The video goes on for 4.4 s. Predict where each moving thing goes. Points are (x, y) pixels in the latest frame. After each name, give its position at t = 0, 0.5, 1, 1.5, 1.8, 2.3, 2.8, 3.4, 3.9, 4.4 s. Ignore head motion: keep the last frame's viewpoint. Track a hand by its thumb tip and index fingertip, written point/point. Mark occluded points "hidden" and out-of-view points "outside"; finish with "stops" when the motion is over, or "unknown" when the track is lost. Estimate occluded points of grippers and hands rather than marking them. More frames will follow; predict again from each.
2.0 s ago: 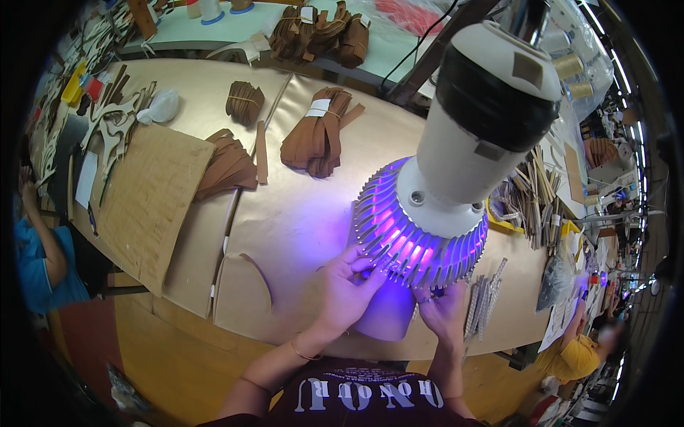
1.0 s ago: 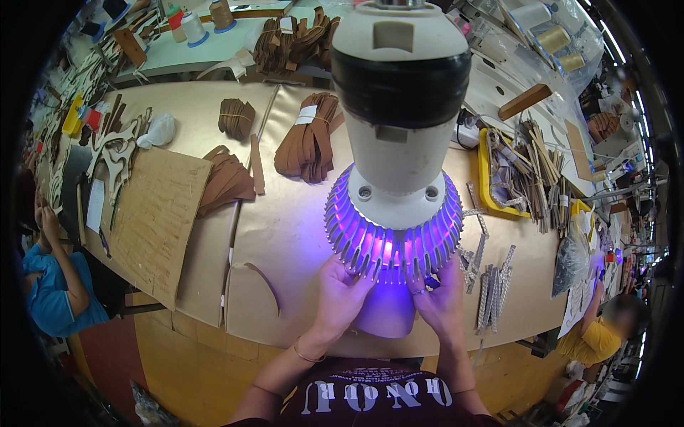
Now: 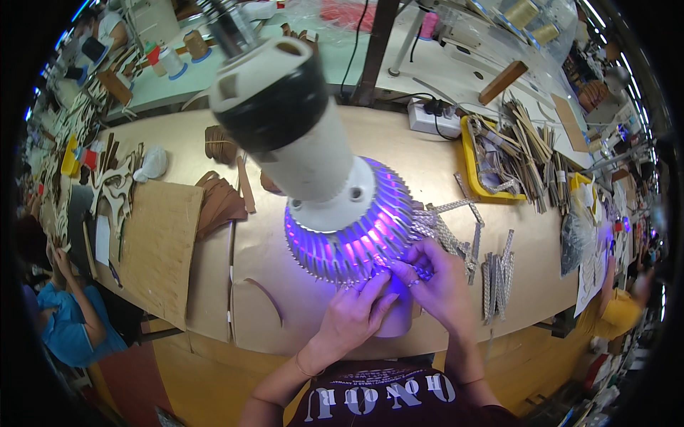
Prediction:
silver braided strip: (400, 269) (401, 264) (389, 262) (378, 266) (386, 266) (392, 267) (387, 269) (388, 266) (389, 245) (389, 245)
left hand: (393, 296)/(386, 268) (385, 298)/(383, 270) (377, 293)/(376, 268) (372, 297)/(368, 269) (376, 301)/(374, 269) (384, 308)/(380, 273) (378, 312)/(375, 277) (384, 312)/(376, 271) (377, 297)/(365, 262) (275, 295)/(255, 271)
right hand: (396, 266)/(413, 260) (411, 265)/(424, 269) (401, 263)/(410, 267) (386, 262)/(395, 265) (393, 263)/(403, 268) (412, 269)/(416, 275) (406, 271)/(408, 275) (408, 264)/(409, 267) (437, 247)/(440, 263) (485, 287)/(482, 300)

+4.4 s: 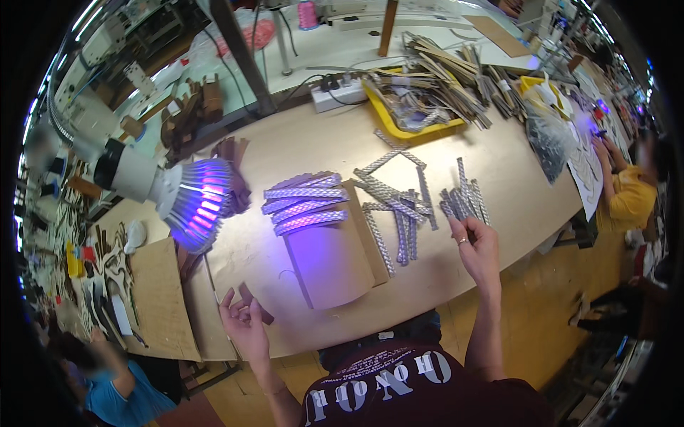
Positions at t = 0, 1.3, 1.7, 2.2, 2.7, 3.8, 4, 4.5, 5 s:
silver braided strip: hidden hidden hidden hidden (475, 220) (319, 233) (335, 249) (334, 253) (323, 257)
curved brown strip: (254, 303) (335, 270) (327, 265) (323, 259) stops
left hand: (255, 304)/(233, 289) (312, 264)/(293, 247) (298, 264)/(286, 261) (268, 271)/(255, 260) (346, 318)/(347, 316) (282, 238)/(262, 221) (318, 258)/(310, 242) (324, 266)/(311, 254) (310, 268)/(299, 252)
right hand: (449, 226)/(454, 241) (363, 273)/(367, 272) (348, 261)/(347, 240) (430, 220)/(437, 214) (478, 219)/(485, 218) (340, 243)/(339, 226) (350, 251)/(347, 234) (334, 254)/(337, 248) (324, 260)/(330, 255)

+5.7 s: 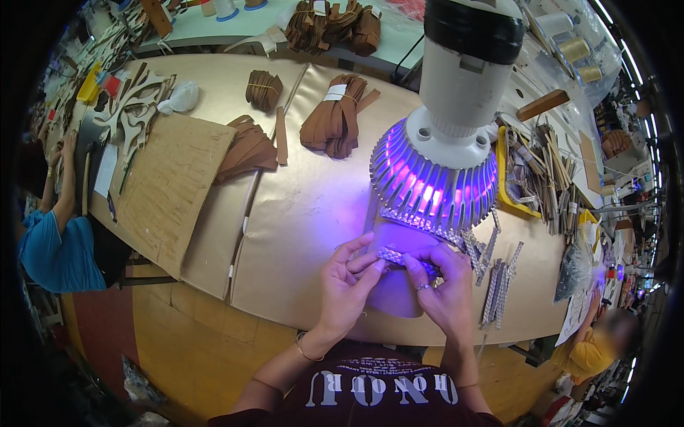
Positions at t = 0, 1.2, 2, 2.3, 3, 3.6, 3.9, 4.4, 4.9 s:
silver braided strip: (401, 259) (405, 258) (418, 261) (414, 259) (405, 258) (410, 261) (411, 264) (410, 271) (411, 271)
curved brown strip: (397, 266) hidden (410, 265) (404, 263) (392, 260) (397, 264) (398, 268) (396, 280) (396, 280)
left hand: (380, 264)/(370, 235) (380, 258)/(370, 243) (394, 287)/(396, 266) (388, 287)/(394, 266) (392, 293)/(400, 267) (402, 302)/(410, 266) (394, 303)/(409, 270) (395, 311)/(404, 284) (396, 310)/(405, 283)
right hand: (406, 262)/(411, 261) (401, 257)/(424, 244) (440, 266)/(452, 269) (435, 263)/(442, 270) (419, 259)/(419, 271) (424, 258)/(423, 268) (426, 263)/(428, 277) stops

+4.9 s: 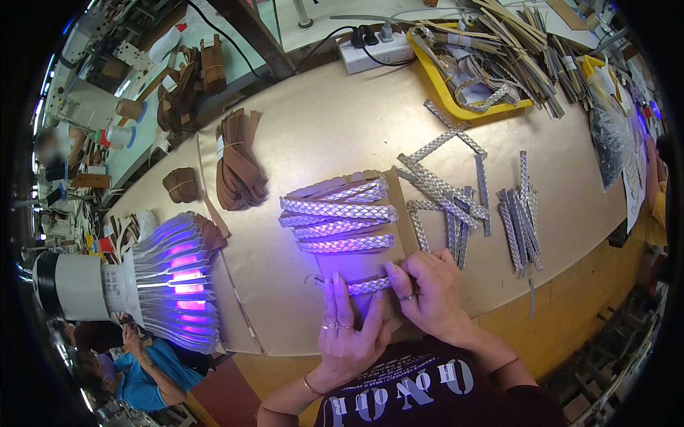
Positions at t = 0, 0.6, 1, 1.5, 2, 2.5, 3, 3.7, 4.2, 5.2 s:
silver braided strip: (363, 286) (359, 283) (342, 239) stops
flat brown strip: (216, 217) (216, 217) (216, 217) (216, 217) (216, 217) (216, 217) (216, 215) (212, 257) (327, 361) (356, 281)
fanned bunch of brown strips: (198, 245) (198, 245) (198, 245) (216, 221) (236, 270) (282, 277) stops
thin wooden board: (179, 305) (179, 305) (179, 305) (179, 305) (187, 316) (195, 308) (195, 302) stops
left hand: (385, 317)/(378, 290) (397, 315)/(377, 288) (337, 285)/(299, 264) (226, 237)/(191, 201) (252, 263)/(242, 246) (259, 280)/(234, 252) (225, 224)/(225, 223) (203, 263)/(208, 254) (334, 346)/(337, 340) (330, 272)/(312, 254)
right hand: (386, 269)/(403, 278) (380, 265)/(399, 272) (398, 197)/(422, 211) (459, 225)/(469, 237) (471, 228)/(479, 239) (471, 231)/(478, 236) (492, 245)/(498, 246) outside (391, 404)/(385, 371) (392, 264)/(402, 261)

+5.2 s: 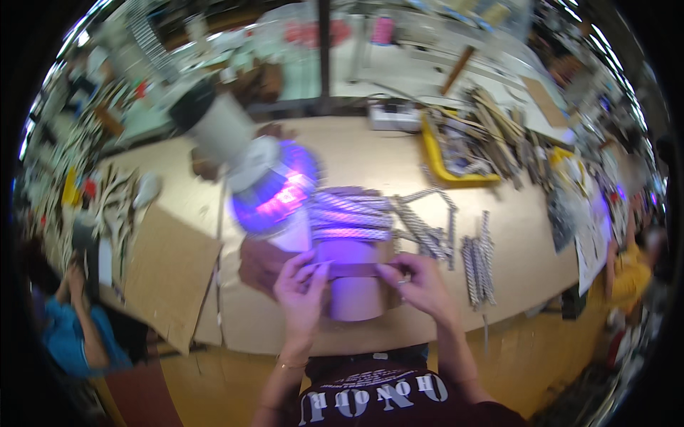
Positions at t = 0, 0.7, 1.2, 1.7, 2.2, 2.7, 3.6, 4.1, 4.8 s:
silver braided strip: hidden hidden hidden hidden (482, 282) (458, 290) (428, 331) (431, 312) (365, 242)
silver braided strip: hidden hidden hidden (498, 262) (491, 282) (516, 283) (499, 269) stops
left hand: (324, 268)/(310, 252) (350, 335)/(349, 329) (457, 301)/(468, 273) (460, 296)/(472, 272) (475, 282)/(471, 276) (463, 275)/(476, 279) (436, 315)/(461, 318) (396, 321)/(419, 319) (316, 248)/(312, 229)
right hand: (377, 270)/(382, 274) (483, 270)/(490, 269) (476, 273)/(482, 273) (498, 275)/(492, 276) (495, 280)/(487, 281) (518, 289)/(515, 285) (459, 296)/(454, 288) (467, 283)/(466, 272) (399, 245)/(404, 215)

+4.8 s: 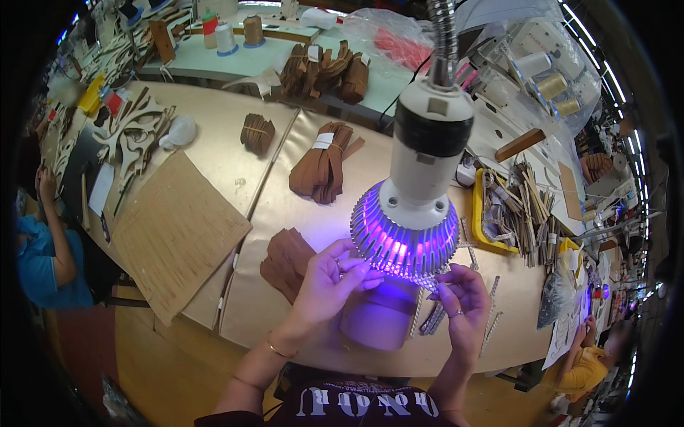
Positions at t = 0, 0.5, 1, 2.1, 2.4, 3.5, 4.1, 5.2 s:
silver braided strip: (411, 279) (404, 318) (392, 305) (388, 304) (385, 299) (394, 303) (386, 302) (384, 299)
left hand: (364, 270)/(362, 248) (390, 361)/(398, 343) (366, 299)/(365, 284) (368, 302)/(378, 300) (364, 298)/(376, 294) (365, 321)/(380, 306) (354, 323)/(375, 306) (375, 336)/(383, 306)
right hand: (439, 290)/(452, 265) (409, 300)/(407, 278) (403, 310)/(406, 295) (396, 309)/(409, 292) (392, 305)/(407, 290) (411, 303)/(428, 308) (406, 304)/(417, 311) (414, 302)/(415, 309)

